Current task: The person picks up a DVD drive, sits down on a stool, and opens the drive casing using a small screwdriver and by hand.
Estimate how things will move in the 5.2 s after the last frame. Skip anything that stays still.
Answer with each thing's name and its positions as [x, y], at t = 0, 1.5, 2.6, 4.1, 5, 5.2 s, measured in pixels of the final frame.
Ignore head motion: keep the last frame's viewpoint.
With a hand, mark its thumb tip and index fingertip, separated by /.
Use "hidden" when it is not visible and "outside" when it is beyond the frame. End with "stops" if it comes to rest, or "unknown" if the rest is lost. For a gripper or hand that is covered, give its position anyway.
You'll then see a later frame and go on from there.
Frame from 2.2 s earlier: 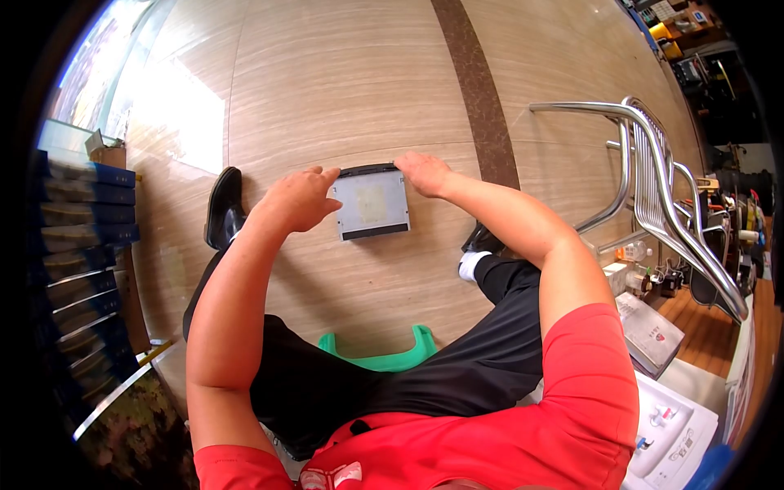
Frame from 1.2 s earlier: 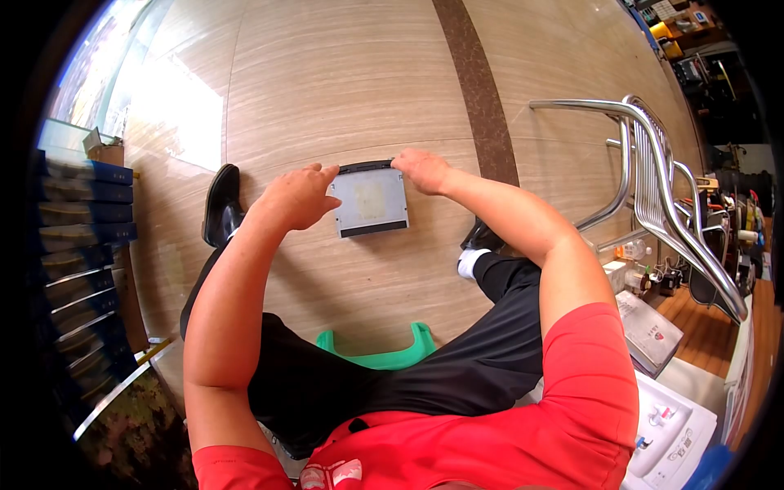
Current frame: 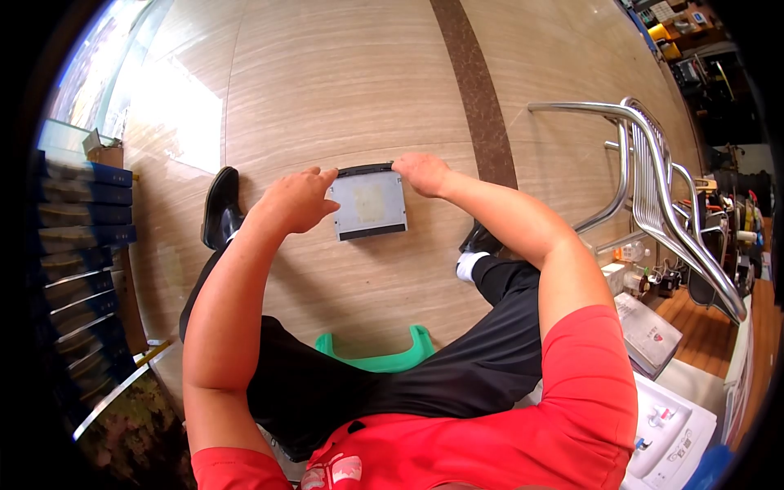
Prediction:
small green-handled screwdriver: hidden [398, 177] hidden hidden [436, 183] [445, 188]
right hand: [410, 174]/[403, 173] [399, 175]/[404, 170] [409, 178]/[412, 176] [404, 176]/[404, 177] [437, 188]/[439, 187] [439, 193]/[446, 193]

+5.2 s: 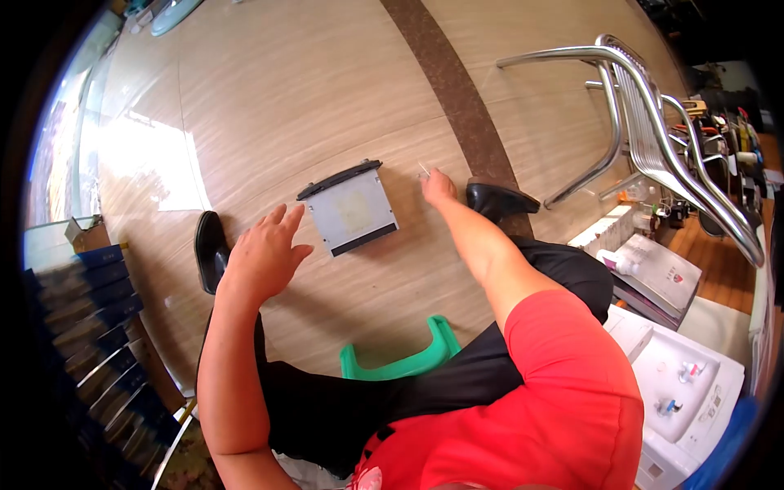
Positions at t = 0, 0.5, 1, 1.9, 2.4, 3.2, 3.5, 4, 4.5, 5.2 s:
small green-handled screwdriver: [428, 173] [401, 248] [399, 248] [396, 247] [393, 245] [395, 246] [396, 246] [396, 246] [396, 246] hidden
left hand: [302, 248]/[296, 206] [305, 244]/[293, 196] [307, 269]/[295, 215] [311, 255]/[303, 208] [306, 258]/[298, 211] unknown
right hand: [423, 179]/[430, 177] [409, 257]/[412, 251] [419, 280]/[415, 272] [395, 262]/[395, 256] stops

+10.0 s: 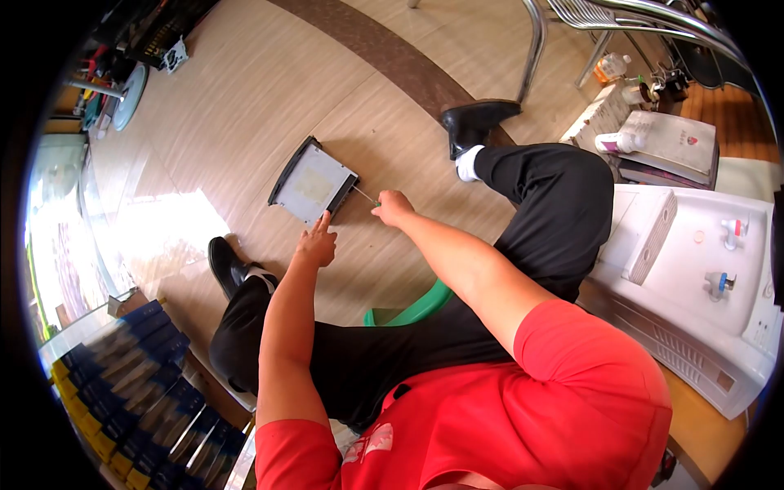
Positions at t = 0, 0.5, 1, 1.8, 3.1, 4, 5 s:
left hand: [332, 248]/[333, 239] [327, 254]/[331, 250] [338, 232]/[338, 222] [349, 226]/[354, 214] [267, 253]/[255, 226] [276, 245]/[262, 220] [278, 247]/[262, 220]
right hand: [372, 211]/[382, 207] [374, 217]/[382, 211] [374, 221]/[381, 218] [370, 221]/[375, 219] [361, 211]/[367, 212] [357, 208]/[361, 212] [356, 203]/[358, 208]

